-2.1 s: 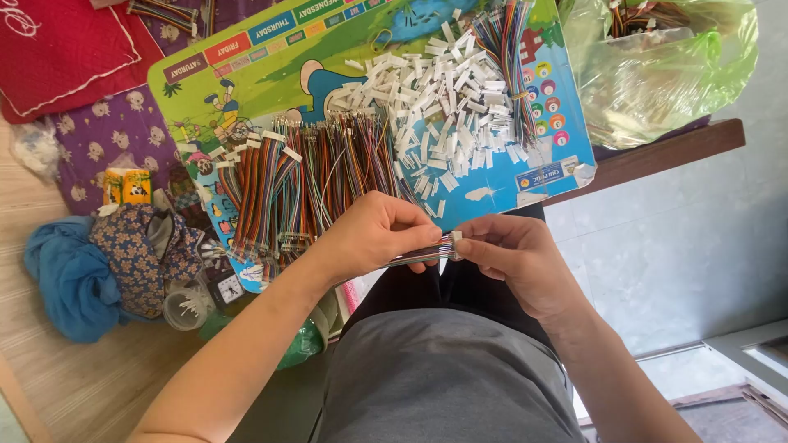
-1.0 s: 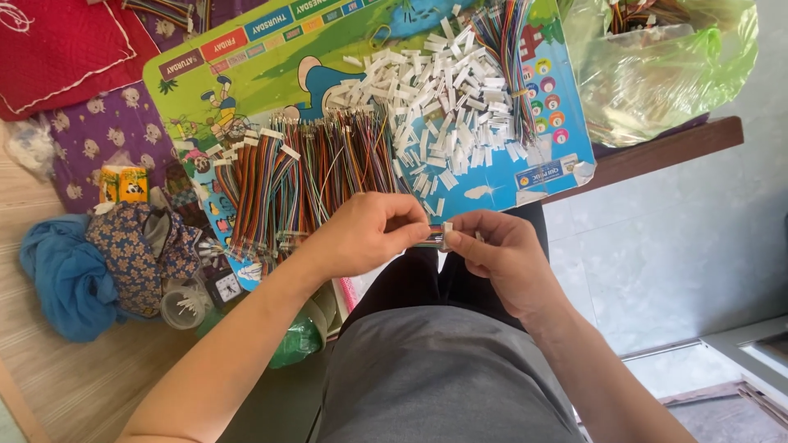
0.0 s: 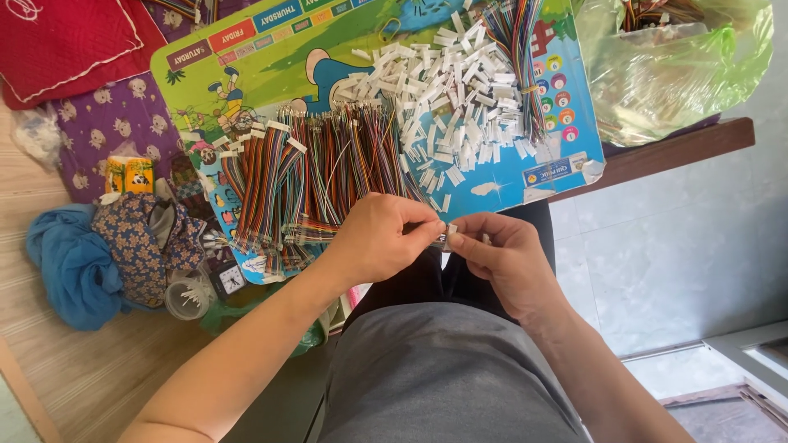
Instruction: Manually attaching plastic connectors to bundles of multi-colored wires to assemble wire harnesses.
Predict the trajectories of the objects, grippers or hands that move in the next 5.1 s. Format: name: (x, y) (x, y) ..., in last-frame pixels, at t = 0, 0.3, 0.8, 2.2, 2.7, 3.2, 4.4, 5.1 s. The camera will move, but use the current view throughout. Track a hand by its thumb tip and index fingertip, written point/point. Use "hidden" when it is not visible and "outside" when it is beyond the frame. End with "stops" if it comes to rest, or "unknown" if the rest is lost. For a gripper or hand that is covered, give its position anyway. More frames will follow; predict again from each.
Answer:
multi-colored wire bundle: hidden hidden hidden (388, 192) (404, 167) (415, 178) (423, 277) (422, 277)
left hand: (439, 225)/(429, 244) (433, 242)/(430, 258) (438, 243)/(429, 252) (397, 226)/(393, 233) (445, 217)/(437, 222) (452, 216)/(456, 213) (459, 239)/(459, 244) (464, 241)/(463, 243)
right hand: (446, 240)/(447, 234) (446, 247)/(445, 238) (453, 242)/(454, 235) (417, 239)/(405, 239) (446, 242)/(437, 257) (441, 254)/(448, 278) (456, 205)/(441, 212) (467, 201)/(465, 232)

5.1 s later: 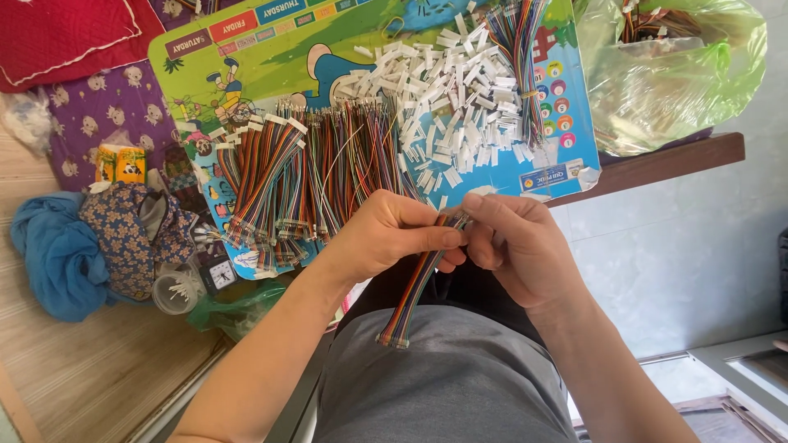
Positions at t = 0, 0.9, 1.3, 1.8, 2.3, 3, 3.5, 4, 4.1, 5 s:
multi-colored wire bundle: (420, 276) (412, 283) (409, 260) (404, 259) (396, 249) (396, 271) (380, 274) (379, 273) (380, 273) (381, 257)
white plastic connector: hidden hidden hidden hidden (479, 231) (450, 242) (457, 247) (453, 247) stops
left hand: (464, 241)/(463, 243) (459, 247)/(463, 246) (455, 222)/(457, 243) (450, 221)/(453, 240) (439, 219)/(441, 232) (452, 267)/(452, 275) (442, 268)/(441, 274) (439, 265)/(439, 271) (438, 267)/(438, 273) (430, 255)/(430, 269)
right hand: (468, 201)/(465, 232) (430, 222)/(430, 221) (448, 183)/(437, 204) (469, 191)/(468, 260) (483, 232)/(464, 185) (455, 255)/(444, 241) (463, 256)/(452, 239) (459, 255)/(448, 239) (457, 254)/(446, 238) (446, 255)/(443, 239)

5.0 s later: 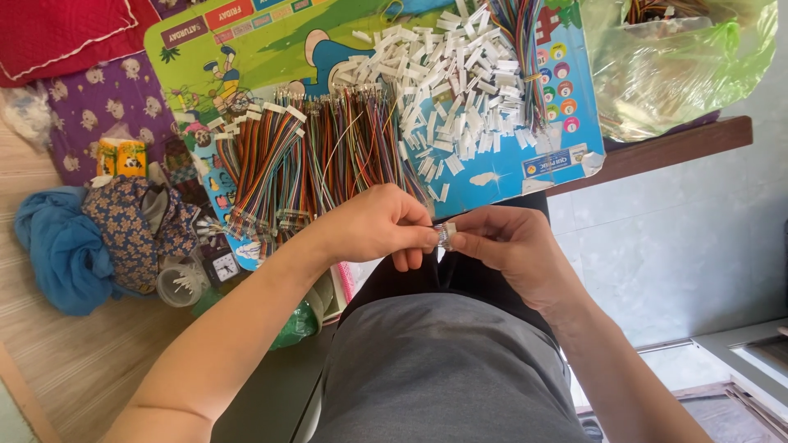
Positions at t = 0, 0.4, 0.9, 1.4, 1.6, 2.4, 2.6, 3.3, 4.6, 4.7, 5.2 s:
multi-colored wire bundle: (382, 244) (376, 233) (377, 237) (373, 236) (376, 240) (373, 233) (377, 235) (372, 239) (369, 252) (368, 252) (270, 170)
white plastic connector: (449, 233) (448, 225) (452, 227) (445, 229) (449, 227) (454, 229) (456, 226) (447, 239) (442, 229) (438, 231) (302, 124)
left hand: (430, 240)/(431, 255) (435, 235)/(434, 251) (427, 229)/(428, 249) (428, 229)/(429, 251) (434, 232)/(436, 251) (440, 219)/(430, 234) (437, 231)/(437, 244) (434, 238)/(435, 252) (437, 236)/(424, 246) (430, 242)/(419, 249) (320, 170)/(313, 157)
right hand: (447, 240)/(444, 225) (445, 232)/(446, 221) (450, 238)/(449, 226) (442, 238)/(443, 228) (448, 239)/(447, 229) (455, 236)/(449, 228) (453, 233)/(449, 224) (443, 244)/(438, 238) (441, 232)/(438, 225) (436, 234)/(434, 226) (453, 216)/(444, 211)

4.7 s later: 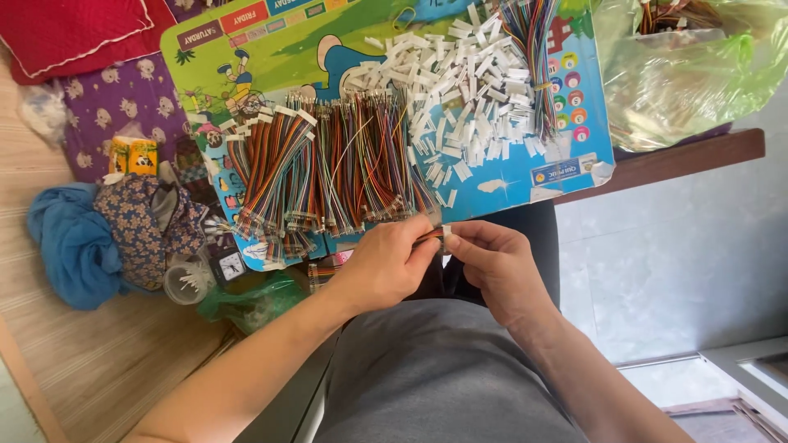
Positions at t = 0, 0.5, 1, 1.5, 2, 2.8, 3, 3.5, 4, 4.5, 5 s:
multi-colored wire bundle: (376, 255) (281, 171) (282, 178) stops
white plastic connector: (446, 235) (314, 127) (320, 133) stops
multi-colored wire bundle: hidden hidden (371, 178) (407, 171) (405, 214) (435, 270) (439, 271) (436, 277) (424, 248) (413, 270) (401, 276)
left hand: (437, 246)/(426, 252) (328, 171)/(322, 159) (404, 238)/(405, 235) (442, 232)/(454, 224) (386, 139)/(404, 141) (479, 232)/(483, 233) (486, 237)/(490, 238) (487, 234)/(489, 235) (465, 215)/(471, 217) (473, 267)/(476, 263) (466, 272)/(468, 273)
right hand: (443, 239)/(440, 230) (460, 220)/(451, 215) (408, 221)/(392, 240) (432, 255)/(427, 265) (431, 293)/(423, 301) (477, 194)/(461, 218) (494, 197)/(484, 224) (466, 198)/(465, 213) (488, 222)/(473, 178) (474, 241)/(468, 236) (488, 250)/(474, 239)

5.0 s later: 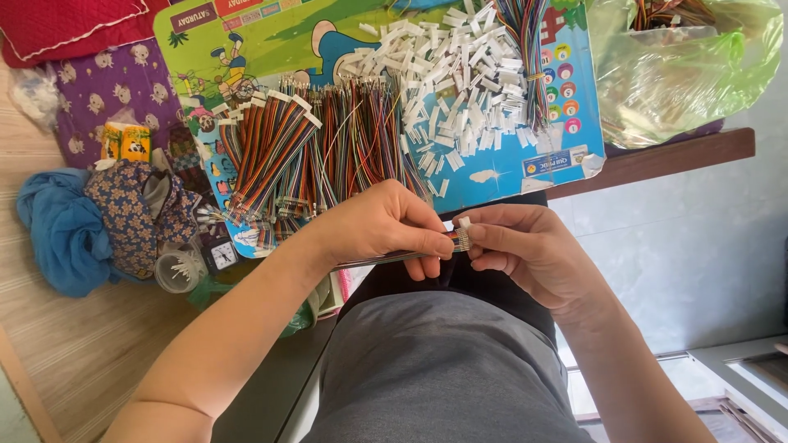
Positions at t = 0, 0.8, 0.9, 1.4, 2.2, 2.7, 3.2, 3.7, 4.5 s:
multi-colored wire bundle: (388, 257) (383, 248) (381, 251) (383, 245) (381, 230) (378, 230) (380, 222) (376, 216) (361, 211)
white plastic connector: (464, 229) (459, 233) (459, 234) (461, 236) (457, 229) (454, 230) (457, 221) (450, 223) (448, 213)
left hand: (451, 252)/(453, 254) (443, 250)/(440, 256) (442, 250)/(442, 256) (445, 250)/(442, 257) (439, 240)/(441, 249) (438, 242)/(440, 250) (442, 232)/(444, 247) (434, 222)/(432, 242) (427, 218)/(414, 234)
right hand: (475, 235)/(461, 225) (468, 240)/(455, 227) (468, 243)/(457, 229) (470, 243)/(457, 231) (460, 237)/(454, 229) (457, 241)/(452, 229) (459, 232)/(456, 219) (449, 234)/(447, 226) (447, 221)/(446, 215)

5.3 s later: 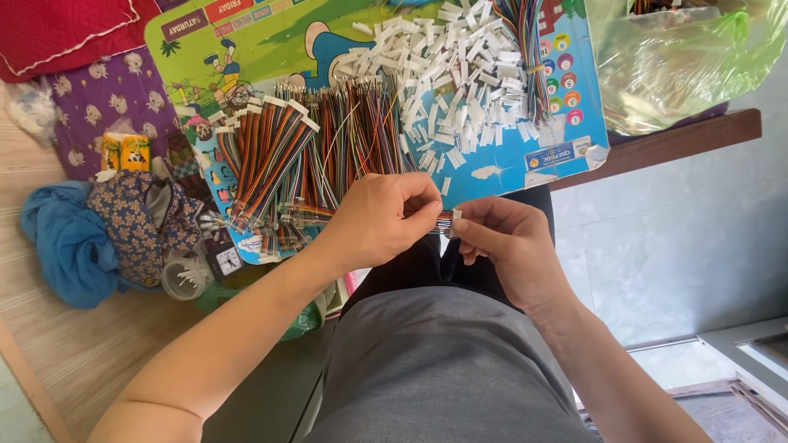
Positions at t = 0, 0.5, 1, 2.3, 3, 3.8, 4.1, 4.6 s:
multi-colored wire bundle: (367, 219) (372, 198) (306, 184) (254, 160) stops
white plastic connector: (457, 219) (462, 209) (372, 149) (285, 118) stops
handful of white connectors: hidden hidden hidden (467, 96) (469, 223) hidden hidden (523, 255)
multi-colored wire bundle: hidden hidden hidden hidden (408, 144) (456, 157) (468, 163) (467, 186)
left hand: (443, 208)/(435, 218) (447, 215)/(440, 215) (363, 161)/(359, 172) (325, 140)/(326, 127) (421, 207)/(406, 183) (477, 215)/(488, 210) (485, 214)/(490, 205) (475, 161)/(481, 166)
right hand: (453, 227)/(452, 218) (464, 215)/(458, 214) (443, 202)/(442, 193) (463, 42)/(448, 69) (426, 185)/(432, 210) (468, 233)/(483, 255) (473, 240)/(487, 260) (477, 259)/(484, 276)

